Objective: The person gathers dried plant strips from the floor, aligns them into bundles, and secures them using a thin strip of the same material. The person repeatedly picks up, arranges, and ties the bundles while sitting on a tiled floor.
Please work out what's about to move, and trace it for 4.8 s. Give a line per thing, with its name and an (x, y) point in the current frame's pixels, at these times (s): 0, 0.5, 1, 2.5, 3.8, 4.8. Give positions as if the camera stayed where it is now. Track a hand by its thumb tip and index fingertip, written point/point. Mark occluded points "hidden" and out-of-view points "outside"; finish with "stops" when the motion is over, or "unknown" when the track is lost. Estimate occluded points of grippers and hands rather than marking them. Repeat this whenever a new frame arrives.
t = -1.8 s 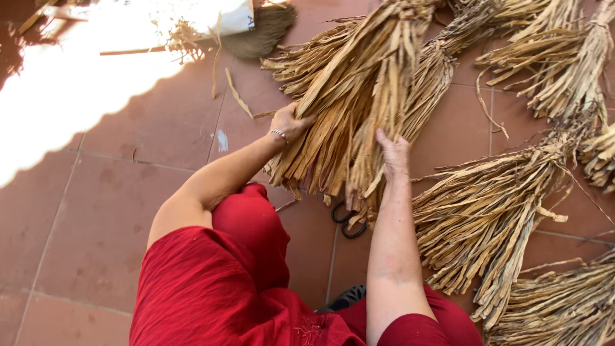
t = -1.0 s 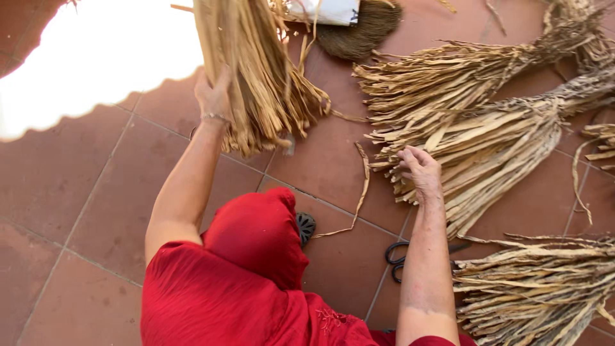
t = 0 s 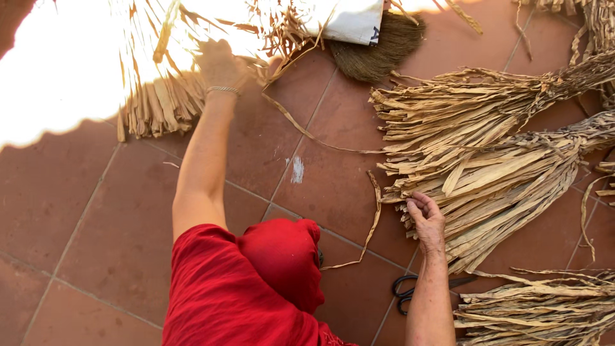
bundle of dried plant strips: (279, 24) (282, 0) (344, 82) (479, 137) (323, 53) (225, 33)
left hand: (241, 64)/(231, 57) (294, 24)/(290, 9) (415, 229)/(436, 202) (508, 44)/(513, 27) (266, 26)/(247, 16) (278, 56)/(281, 34)
right hand: (409, 202)/(414, 192) (398, 218)/(404, 205) (409, 219)/(414, 202) (462, 149)/(509, 112) (400, 153)/(419, 129) (366, 173)/(384, 148)

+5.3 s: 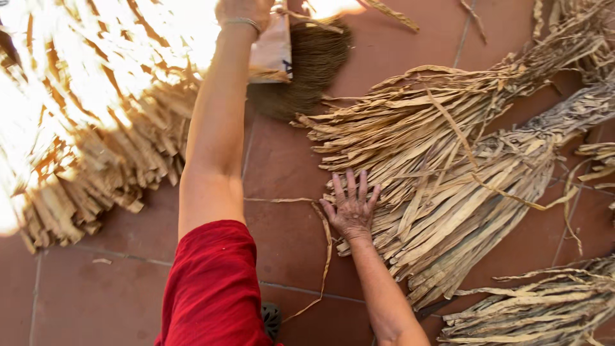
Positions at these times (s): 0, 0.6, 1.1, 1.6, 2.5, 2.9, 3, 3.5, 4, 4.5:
thick bundle of wide dried plant strips: hidden (355, 11) (336, 49) (355, 67) (390, 101) (431, 118) (429, 112) (387, 75) (331, 61) (352, 27)
left hand: (272, 1)/(257, 1) (401, 151)/(427, 117) (322, 43)/(348, 26) (320, 2)/outside (339, 27)/outside (368, 167)/(352, 116) (366, 161)/(354, 124) (331, 34)/(300, 10) (312, 122)/(350, 109) (268, 62)/(262, 33)
right hand: (322, 201)/(337, 174) (318, 205)/(332, 181) (315, 206)/(330, 180) (315, 197)/(327, 171) (394, 150)/(439, 123) (402, 158)/(419, 151) (400, 160)/(420, 157) (501, 83)/(595, 52) (448, 264)/(452, 249) (436, 323)/(442, 303)

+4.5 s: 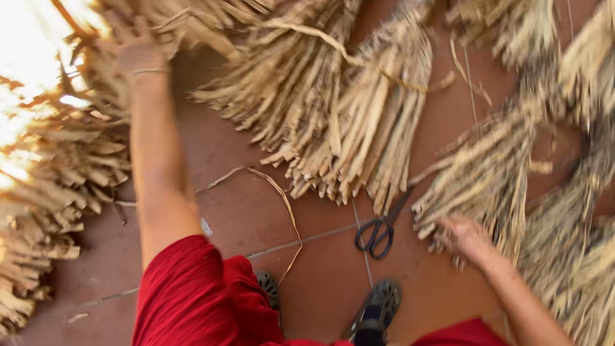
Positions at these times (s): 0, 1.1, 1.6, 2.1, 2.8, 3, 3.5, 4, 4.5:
black scissors: (382, 226) (379, 186) (370, 188) (393, 198) (457, 130) (470, 159) (487, 173) (450, 175) (469, 170)
tied bundle of thin dried plant strips: (485, 178) (485, 178) (485, 178) (485, 178) (434, 110) (427, 119) (431, 145) (422, 133) (427, 110)
left hand: (163, 45)/(139, 13) (172, 134)/(178, 113) (226, 145)/(234, 130) (232, 147)/(239, 132) (230, 153)/(238, 140) (288, 160)/(296, 154) (375, 173)/(393, 143) (374, 172)/(388, 142) (329, 121)/(340, 116)
right hand: (440, 234)/(439, 215) (339, 197)/(352, 191) (331, 196)/(342, 189) (342, 200)/(351, 189) (407, 132)/(420, 117) (408, 160)/(421, 147) (424, 184)/(433, 175) (405, 186)/(413, 171) (417, 173)/(433, 156)

